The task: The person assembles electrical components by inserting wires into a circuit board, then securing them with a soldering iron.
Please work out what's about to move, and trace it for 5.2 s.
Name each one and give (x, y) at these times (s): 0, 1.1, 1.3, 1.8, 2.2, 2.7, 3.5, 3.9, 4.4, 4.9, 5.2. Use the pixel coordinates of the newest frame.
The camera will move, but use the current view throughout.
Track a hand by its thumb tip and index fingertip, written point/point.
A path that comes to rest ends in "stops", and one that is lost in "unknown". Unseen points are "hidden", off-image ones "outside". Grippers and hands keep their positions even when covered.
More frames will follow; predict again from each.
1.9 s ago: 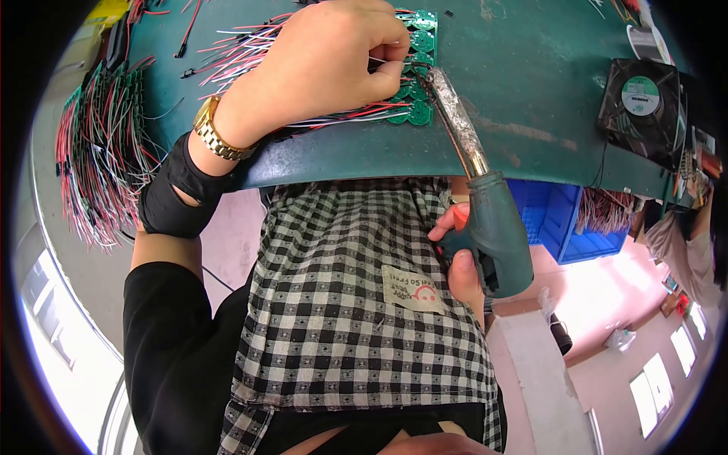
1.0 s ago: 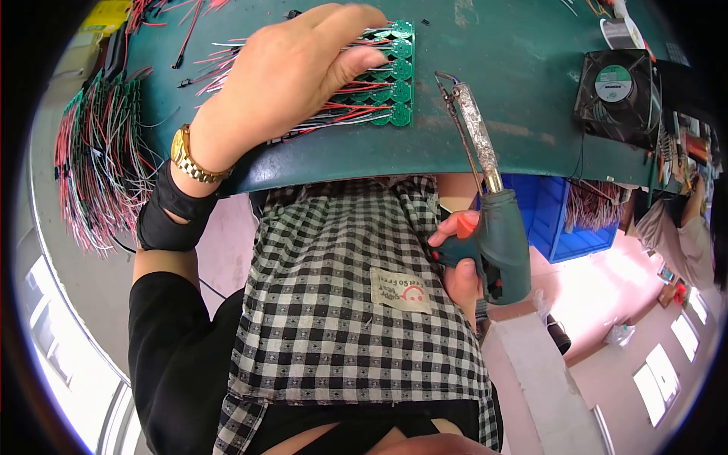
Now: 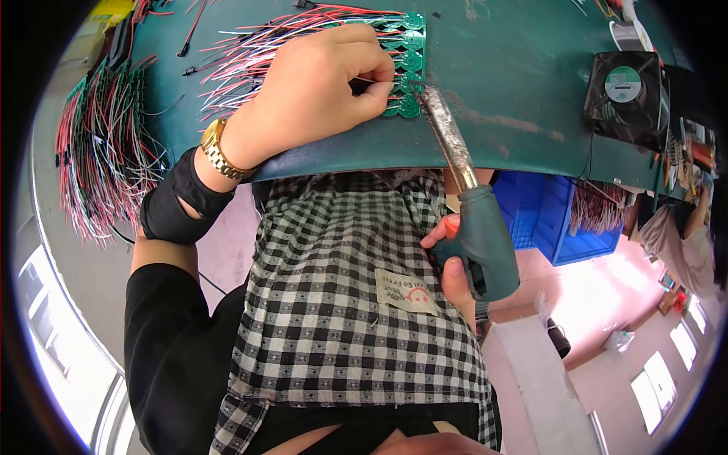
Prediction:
green soldering gun: (474, 197) (507, 198) (502, 196) (515, 193) (546, 201) (527, 173) (516, 141) (516, 137) (525, 145) (522, 145) (514, 142)
red and black connector wire: (197, 18) (197, 18) (197, 18) (197, 18) (198, 1) (152, 25) (347, 28) (357, 25) (352, 28) (357, 26) (356, 23)
left hand: (372, 78)/(374, 76) (380, 73)/(380, 70) (379, 76)/(379, 75) (375, 78)/(375, 76) outside (155, 24)/(152, 23) (399, 28)/(394, 22) (411, 20)/(403, 15) (410, 19)/(401, 14) (414, 19)/(408, 12) (425, 16)/(420, 7)
right hand: (437, 258)/(443, 236) (474, 261)/(469, 214) (471, 257)/(467, 214) (480, 250)/(489, 206) (508, 253)/(520, 210) (503, 238)/(502, 190) (491, 220)/(487, 170) (489, 217)/(491, 172) (496, 216)/(493, 168) (496, 222)/(494, 170) (490, 220)/(490, 170)

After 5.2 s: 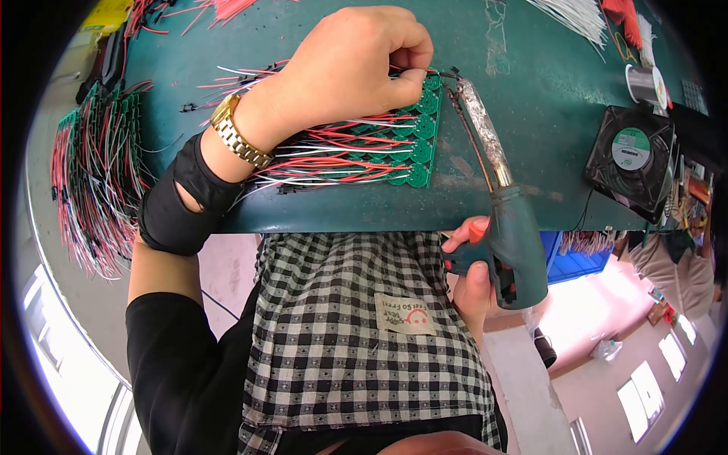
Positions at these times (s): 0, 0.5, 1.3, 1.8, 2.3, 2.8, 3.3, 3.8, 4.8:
green soldering gun: (506, 195) (516, 196) (519, 179) (517, 177) (496, 183) (502, 189) (521, 199) (530, 203) (520, 204)
red and black connector wire: (362, 71) (364, 68) (366, 51) (366, 51) (366, 51) (366, 51) hidden hidden hidden
red and black connector wire: hidden hidden hidden outside outside outside (400, 22) (391, 32) (406, 12)
left hand: (435, 69)/(430, 60) (419, 68)/(414, 59) outside outside outside outside (406, 17)/(401, 14) (404, 18)/(410, 11) (435, 14)/(431, 5)
right hand: (473, 268)/(479, 217) (479, 270)/(485, 213) (483, 244)/(491, 197) (481, 241)/(489, 193) (466, 235)/(468, 197) (465, 243)/(475, 201) (476, 249)/(489, 200) (483, 249)/(496, 203) (475, 253)/(487, 207)

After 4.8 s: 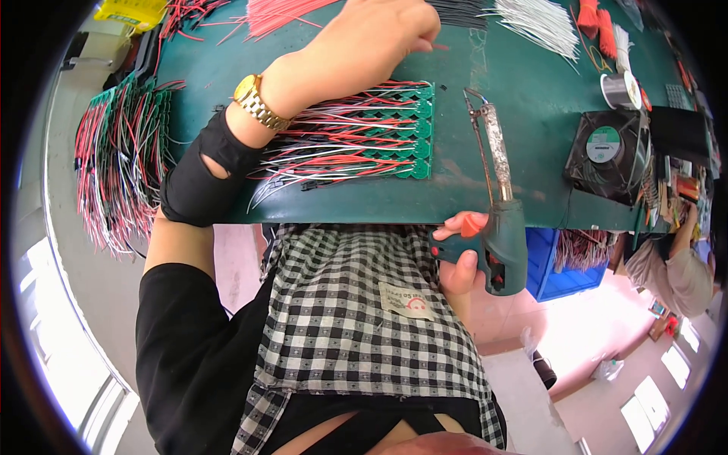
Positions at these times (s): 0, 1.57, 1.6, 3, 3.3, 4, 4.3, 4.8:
green soldering gun: (506, 207) (477, 204) (478, 204) (482, 208) (485, 210) (506, 214) stops
red and black connector wire: (404, 45) (379, 90) (379, 89) (378, 88) (379, 89) (382, 89) (376, 92) (370, 93)
left hand: (427, 47)/(423, 40) (410, 99)/(403, 100) (410, 99)/(403, 100) (410, 102)/(406, 102) (409, 102)/(408, 98) (412, 100)/(411, 98) (410, 99)/(400, 88) (351, 86)/(346, 73)
right hand: (468, 253)/(478, 213) (448, 263)/(451, 230) (447, 263)/(449, 231) (451, 265)/(459, 225) (454, 266)/(453, 230) (468, 273)/(477, 226) (468, 272)/(475, 225) (477, 270)/(485, 223)

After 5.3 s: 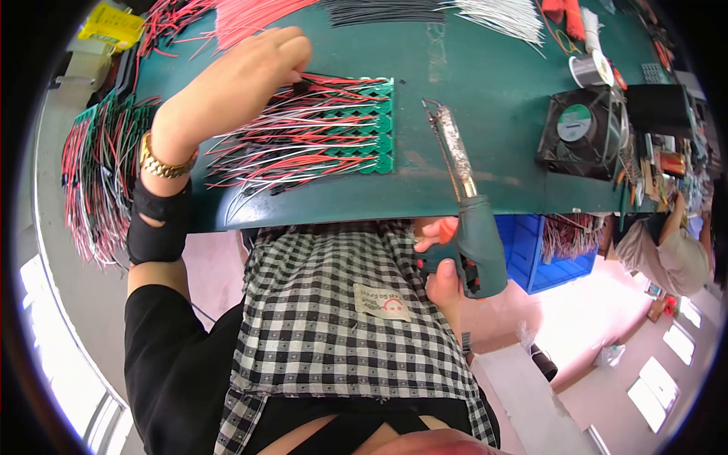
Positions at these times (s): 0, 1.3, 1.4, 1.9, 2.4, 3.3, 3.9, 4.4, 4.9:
green soldering gun: (472, 204) (452, 217) (451, 216) (448, 218) (470, 221) (473, 224) (451, 219) (449, 219) (456, 215)
red and black connector wire: hidden (317, 122) (320, 123) (321, 127) (321, 123) (329, 119) stops
left hand: (288, 74)/(297, 62) (347, 124)/(340, 121) (346, 124)/(339, 121) (346, 123)/(341, 120) (343, 120)/(336, 120) (382, 98)/(392, 88) (368, 114)/(370, 109) stops
right hand: (441, 264)/(447, 220) (429, 266)/(426, 241) (428, 267)/(425, 243) (419, 273)/(428, 240) (434, 275)/(440, 235) (443, 279)/(449, 236) (427, 273)/(432, 237) (413, 277)/(432, 238) (432, 273)/(437, 232)

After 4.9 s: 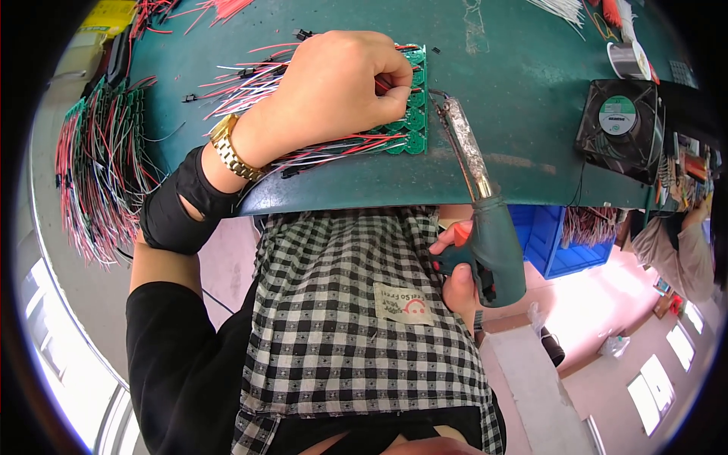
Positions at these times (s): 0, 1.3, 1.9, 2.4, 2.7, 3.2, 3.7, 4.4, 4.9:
green soldering gun: (488, 205) (522, 212) (522, 208) (524, 211) (510, 213) (494, 233) (474, 219) (505, 230) (501, 235)
red and black connector wire: hidden hidden outside outside outside (340, 110) (350, 112) (354, 115) (375, 109)
left hand: (391, 86)/(391, 81) (359, 37)/(355, 28) outside outside outside (384, 108)/(379, 105) (384, 108)/(379, 103) (382, 108)/(377, 100) (407, 113)/(411, 100)
right hand: (459, 269)/(466, 221) (490, 271)/(498, 222) (488, 263)/(497, 217) (488, 265)/(498, 220) (473, 276)/(487, 225) (458, 285)/(465, 244) (443, 278)/(453, 250) (459, 292)/(470, 242) (458, 299)/(472, 243)

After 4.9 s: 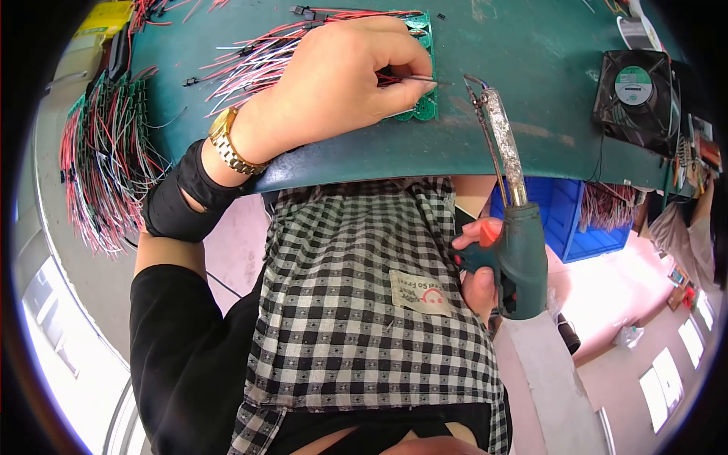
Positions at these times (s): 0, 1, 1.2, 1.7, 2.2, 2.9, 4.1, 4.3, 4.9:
green soldering gun: (520, 212) (494, 203) (513, 208) (544, 212) (544, 200) (529, 201) (482, 210) (505, 220) (512, 221)
red and black connector wire: (381, 82) (363, 88) (365, 90) (360, 86) (340, 97) (340, 97) hidden hidden hidden
red and black connector wire: hidden hidden hidden hidden outside outside (357, 107) (360, 108) (368, 115)
left hand: (414, 82)/(417, 69) (404, 75)/(404, 71) (402, 78)/(403, 74) (408, 80)/(403, 77) outside outside (383, 106)/(380, 101) (385, 104)/(382, 98) (396, 110)/(407, 104)
right hand: (475, 281)/(489, 221) (460, 262)/(466, 226) (466, 268)/(480, 222) (498, 275)/(520, 213) (505, 260)/(526, 209) (490, 259)/(506, 202) (452, 258)/(469, 228) (458, 275)/(475, 234) (474, 281)/(481, 228)

